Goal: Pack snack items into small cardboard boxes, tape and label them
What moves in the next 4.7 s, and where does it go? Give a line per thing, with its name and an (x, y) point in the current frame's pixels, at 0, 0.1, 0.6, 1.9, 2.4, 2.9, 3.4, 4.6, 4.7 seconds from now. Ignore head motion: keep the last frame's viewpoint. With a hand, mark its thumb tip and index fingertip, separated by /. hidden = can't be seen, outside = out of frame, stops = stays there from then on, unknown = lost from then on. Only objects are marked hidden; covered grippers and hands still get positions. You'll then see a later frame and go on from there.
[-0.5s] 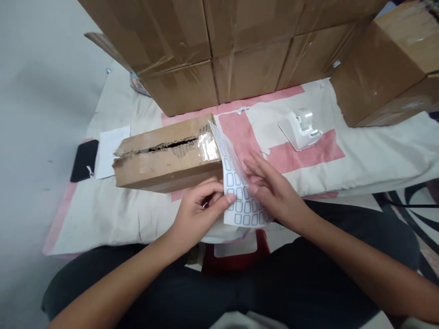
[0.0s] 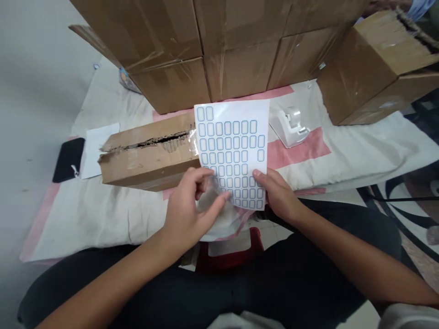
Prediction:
sheet of blue-bordered labels: (233, 154) (226, 156) (232, 160) (232, 174) (248, 177) (254, 215) (238, 198) (234, 220) (236, 226)
left hand: (225, 192)/(214, 173) (236, 204)/(226, 179) (231, 210)/(236, 192) (222, 227)/(238, 209) (216, 230)/(227, 220) (242, 226)/(247, 205) (241, 215)/(231, 180) (238, 246)/(232, 224) (239, 250)/(235, 234)
right hand: (250, 171)/(235, 171) (248, 178)/(232, 179) (232, 206)/(228, 207) (232, 234)/(252, 246) (233, 241)/(247, 248) (258, 230)/(255, 226) (246, 217)/(247, 218) (251, 240)/(242, 251) (252, 249)/(240, 262)

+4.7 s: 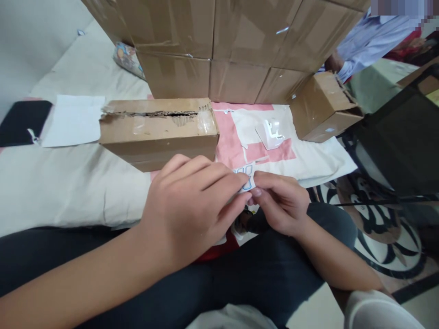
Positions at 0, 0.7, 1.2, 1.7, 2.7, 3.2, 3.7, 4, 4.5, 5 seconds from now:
sheet of blue-bordered labels: (242, 176) (245, 186) (251, 192) (234, 234) (258, 245) (241, 231) (345, 80) (255, 89) (246, 132) (253, 133)
small label sticker: hidden hidden hidden hidden hidden (227, 208) (223, 187) (224, 203) (231, 199) (224, 178)
left hand: (244, 192)/(239, 186) (235, 193)/(219, 206) (233, 203)/(219, 221) (223, 218)/(218, 228) unknown
right hand: (253, 192)/(246, 197) (246, 198)/(240, 207) (238, 212)/(238, 212) (232, 224)/(237, 224) (236, 216)/(239, 224) (233, 212)/(237, 217) (391, 88)/(358, 119) (274, 106)/(269, 116) (264, 143)/(266, 147) (224, 188)/(220, 186)

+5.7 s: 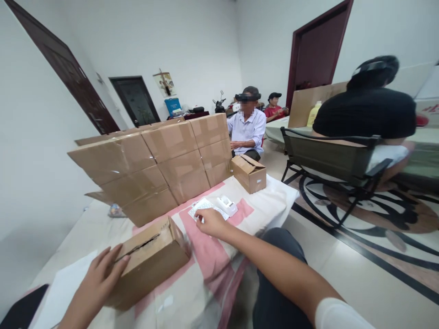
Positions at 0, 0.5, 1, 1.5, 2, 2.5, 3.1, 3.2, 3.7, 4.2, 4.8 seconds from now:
small label sticker: (200, 218) (214, 220) hidden hidden hidden hidden hidden hidden hidden hidden hidden
long cardboard box with ragged seam: (147, 260) (151, 256) (149, 255) (150, 258) (191, 194) (239, 184) (237, 180) (245, 182) (247, 181) (277, 184) (262, 170)
left hand: (123, 260)/(125, 250) (130, 253)/(127, 242) (124, 255)/(123, 244) (128, 253)/(130, 240) (113, 270)/(121, 259) (139, 273)/(140, 265) stops
right hand: (200, 222)/(195, 220) (212, 223)/(208, 223) (184, 250)/(179, 248) (184, 284)/(187, 226) (201, 222)/(226, 182) (237, 193)/(259, 173) (234, 190)/(255, 171) (240, 193)/(263, 173) (246, 195)/(268, 173) (272, 201)/(305, 184) (256, 185)/(282, 171)

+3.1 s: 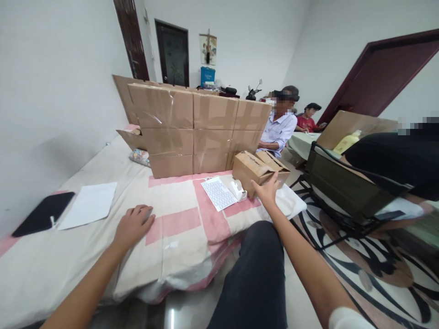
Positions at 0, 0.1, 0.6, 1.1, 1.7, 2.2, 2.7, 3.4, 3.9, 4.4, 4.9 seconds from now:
long cardboard box with ragged seam: (253, 174) (260, 178) (262, 178) (288, 192) (277, 174) (279, 171) (274, 168) (267, 164) stops
cardboard box with rounded side flaps: hidden hidden hidden hidden hidden hidden (127, 133) (137, 134) (79, 124) (138, 166) (178, 194)
colorful snack bag: (140, 157) (140, 157) (140, 157) (140, 157) (140, 157) (140, 157) (140, 157) (140, 157) (120, 156) (80, 152) (169, 179)
left hand: (152, 215)/(152, 210) (152, 216)/(152, 210) (152, 215)/(152, 210) (151, 216)/(151, 210) (151, 216)/(151, 210) (151, 215)/(151, 210) (157, 209)/(155, 207) (132, 161)/(137, 161) unknown
right hand: (253, 181)/(280, 171) (258, 185)/(286, 177) (264, 189)/(292, 178) (285, 204)/(322, 201) (273, 184)/(302, 182) (272, 175)/(300, 174) unknown

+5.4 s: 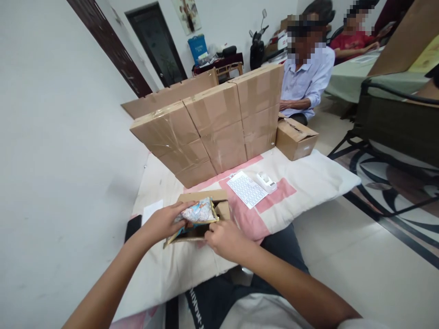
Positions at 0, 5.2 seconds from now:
right hand: (207, 240)/(211, 240) (286, 236)/(289, 236)

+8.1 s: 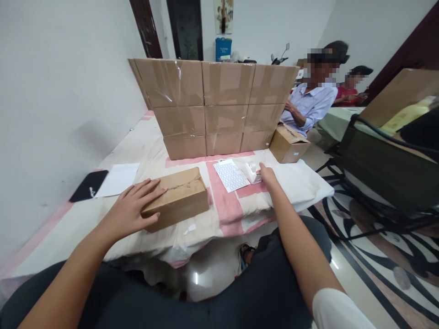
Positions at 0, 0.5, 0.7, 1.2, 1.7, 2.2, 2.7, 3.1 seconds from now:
right hand: (257, 164)/(257, 169) (254, 169)/(256, 171) (253, 169)/(255, 171) (255, 170)/(257, 172) (256, 171)/(256, 173) stops

